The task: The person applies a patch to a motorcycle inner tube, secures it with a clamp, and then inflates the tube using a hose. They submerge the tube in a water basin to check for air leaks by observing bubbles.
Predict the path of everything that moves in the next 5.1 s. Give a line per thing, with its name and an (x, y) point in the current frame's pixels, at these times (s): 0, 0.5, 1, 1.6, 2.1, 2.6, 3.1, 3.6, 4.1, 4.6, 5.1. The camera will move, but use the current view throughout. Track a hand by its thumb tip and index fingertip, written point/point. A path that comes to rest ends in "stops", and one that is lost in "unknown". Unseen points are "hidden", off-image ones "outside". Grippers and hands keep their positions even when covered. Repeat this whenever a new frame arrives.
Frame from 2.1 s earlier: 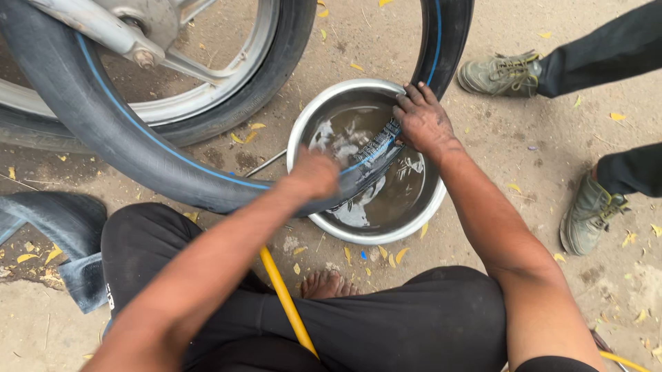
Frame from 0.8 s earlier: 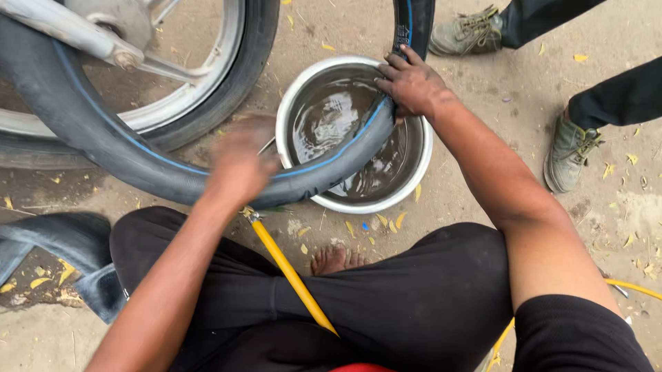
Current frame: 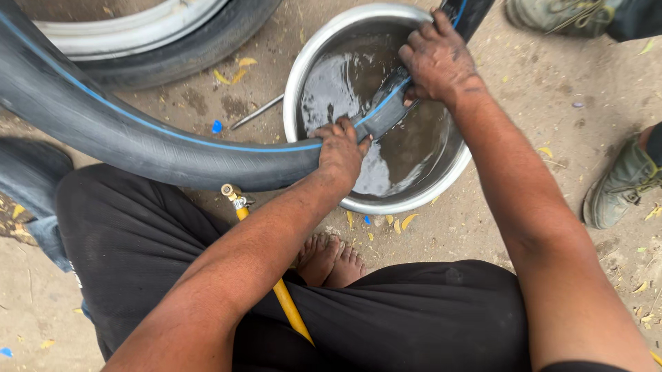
black inner tube with blue stripe: (243, 165) (245, 171) (239, 172) (240, 169) (243, 170) (245, 168) (245, 166) (244, 157) (261, 167) (272, 174) (246, 155)
left hand: (343, 167)/(369, 137) (337, 178)/(368, 137) (347, 167)/(357, 140) (334, 174)/(358, 138) (336, 173)/(358, 137) (335, 176)/(354, 137) (338, 172)/(356, 137) (345, 157)/(365, 131) outside outside (144, 92)/(32, 59)

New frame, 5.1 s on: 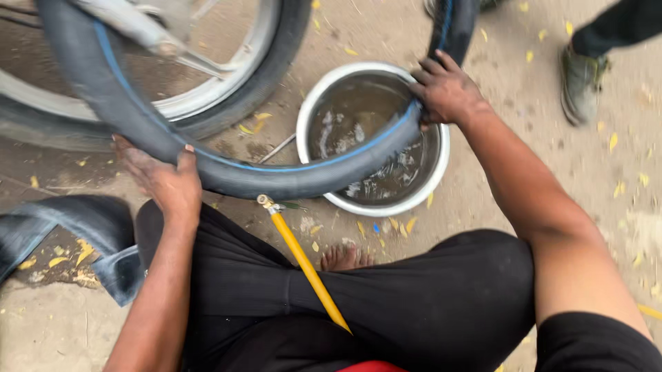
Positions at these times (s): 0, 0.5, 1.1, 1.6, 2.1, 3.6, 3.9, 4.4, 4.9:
black inner tube with blue stripe: (274, 183) (275, 184) (270, 193) (266, 199) (262, 200) (296, 181) (300, 187) (341, 167) (338, 169)
left hand: (199, 145)/(129, 129) (355, 182)/(380, 153) (347, 183)/(364, 157) (343, 197)/(359, 159) (342, 191)/(359, 158) (295, 131)/(275, 92) (132, 43)/outside (166, 85)/(97, 86) (329, 171)/(314, 114)
right hand: (424, 120)/(407, 80) (415, 120)/(402, 94) (394, 124)/(389, 100) (380, 123)/(380, 98) (383, 125)/(381, 100) (389, 131)/(385, 98) (379, 181)/(358, 141) (430, 136)/(413, 102) (481, 125)/(468, 85)

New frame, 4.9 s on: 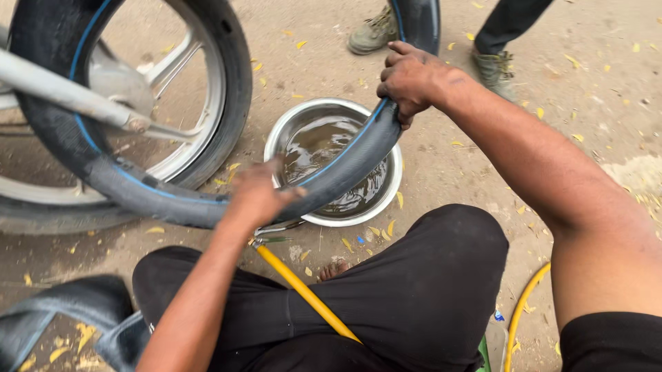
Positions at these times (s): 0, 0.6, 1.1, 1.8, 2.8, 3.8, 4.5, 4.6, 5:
black inner tube with blue stripe: (305, 193) (349, 117) (278, 125) (241, 223) (232, 236) (240, 240) (239, 239) stops
left hand: (298, 196)/(273, 152) (322, 161)/(336, 99) (192, 246)/(243, 153) (298, 202)/(325, 166) (291, 209)/(310, 190) (302, 211)/(308, 190) stops
right hand: (412, 125)/(392, 98) (448, 47)/outside (399, 40)/outside (360, 139)/(346, 124) (331, 162)/(319, 145) (328, 161)/(311, 143) stops

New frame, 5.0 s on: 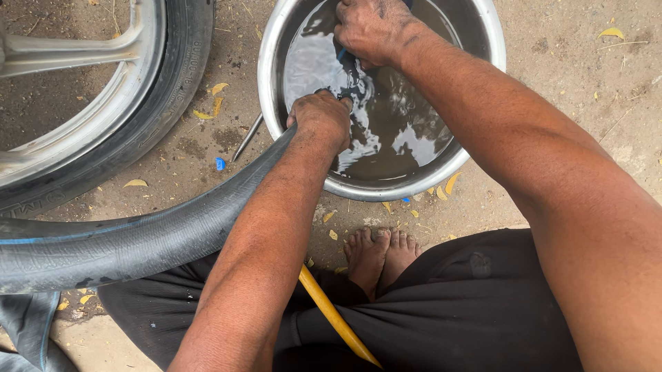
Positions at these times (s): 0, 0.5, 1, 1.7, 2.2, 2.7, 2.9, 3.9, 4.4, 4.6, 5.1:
black inner tube with blue stripe: (236, 198) (218, 210) (207, 216) (203, 219) (206, 218) (210, 216) (211, 215) (247, 175) (260, 204) (283, 196) (263, 164)
left hand: (327, 152)/(339, 110) (326, 144)/(336, 101) (323, 143)/(337, 96) (322, 141)/(336, 90) (324, 142)/(336, 92) (325, 142)/(338, 92) (324, 142)/(337, 93) (341, 131)/(365, 89) outside outside (144, 164)/(56, 172)
right hand: (364, 67)/(349, 31) (354, 55)/(363, 27) (353, 45)/(362, 30) (357, 54)/(365, 31) (357, 56)/(361, 30) (358, 56)/(361, 27) (357, 51)/(358, 26) (398, 41)/outside (374, 145)/(345, 94) (381, 151)/(349, 102) outside

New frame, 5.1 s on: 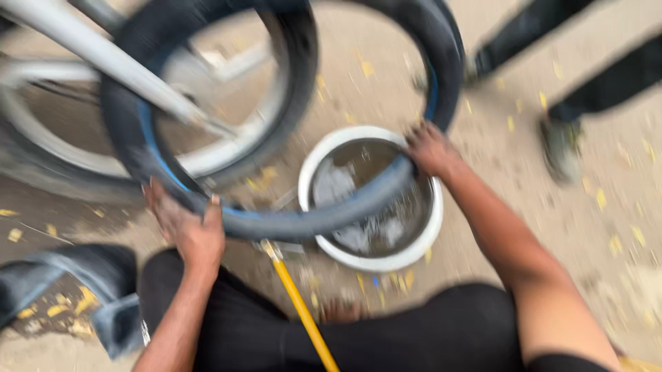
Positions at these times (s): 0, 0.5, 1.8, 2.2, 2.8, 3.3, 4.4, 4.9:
black inner tube with blue stripe: (290, 224) (282, 232) (274, 258) (270, 258) (273, 256) (271, 254) (270, 252) (271, 242)
left hand: (224, 198)/(174, 184) (341, 231)/(374, 204) (343, 238)/(353, 211) (346, 231)/(349, 219) (345, 232)/(359, 204) (346, 236)/(359, 201) (345, 235)/(360, 202) (353, 234)/(361, 197)
right hand: (419, 172)/(398, 144) (410, 169)/(387, 138) (380, 184)/(378, 158) (381, 189)/(378, 160) (380, 184)/(374, 158) (379, 180)/(373, 157) (379, 175)/(376, 156) (392, 179)/(383, 148)

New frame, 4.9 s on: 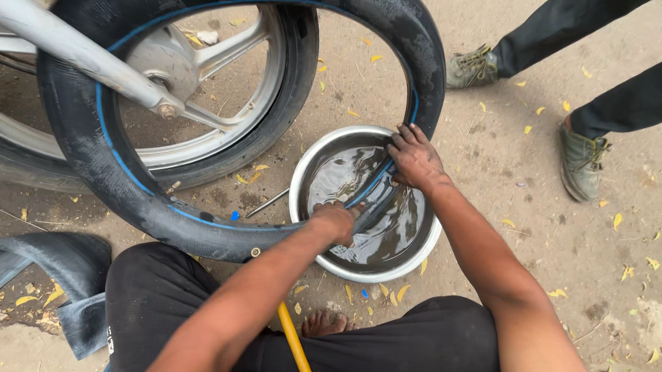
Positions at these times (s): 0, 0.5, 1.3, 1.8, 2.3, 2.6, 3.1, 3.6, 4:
black inner tube with blue stripe: (259, 242) (279, 258) (275, 241) (270, 242) (260, 259) (259, 264) (259, 263) (257, 263) (254, 263)
left hand: (345, 241)/(358, 201) (138, 104)/(55, 66) (233, 204)/(192, 176) (328, 239)/(363, 213) (323, 259)/(347, 227) (333, 250)/(344, 227) (333, 252)/(350, 223) (335, 250)/(349, 224) (329, 254)/(350, 223)
right hand: (393, 184)/(386, 149) (364, 248)/(348, 211) (414, 176)/(389, 148) (410, 180)/(390, 152) (390, 190)/(383, 161) (382, 195)/(378, 163) (381, 184)/(378, 160) stops

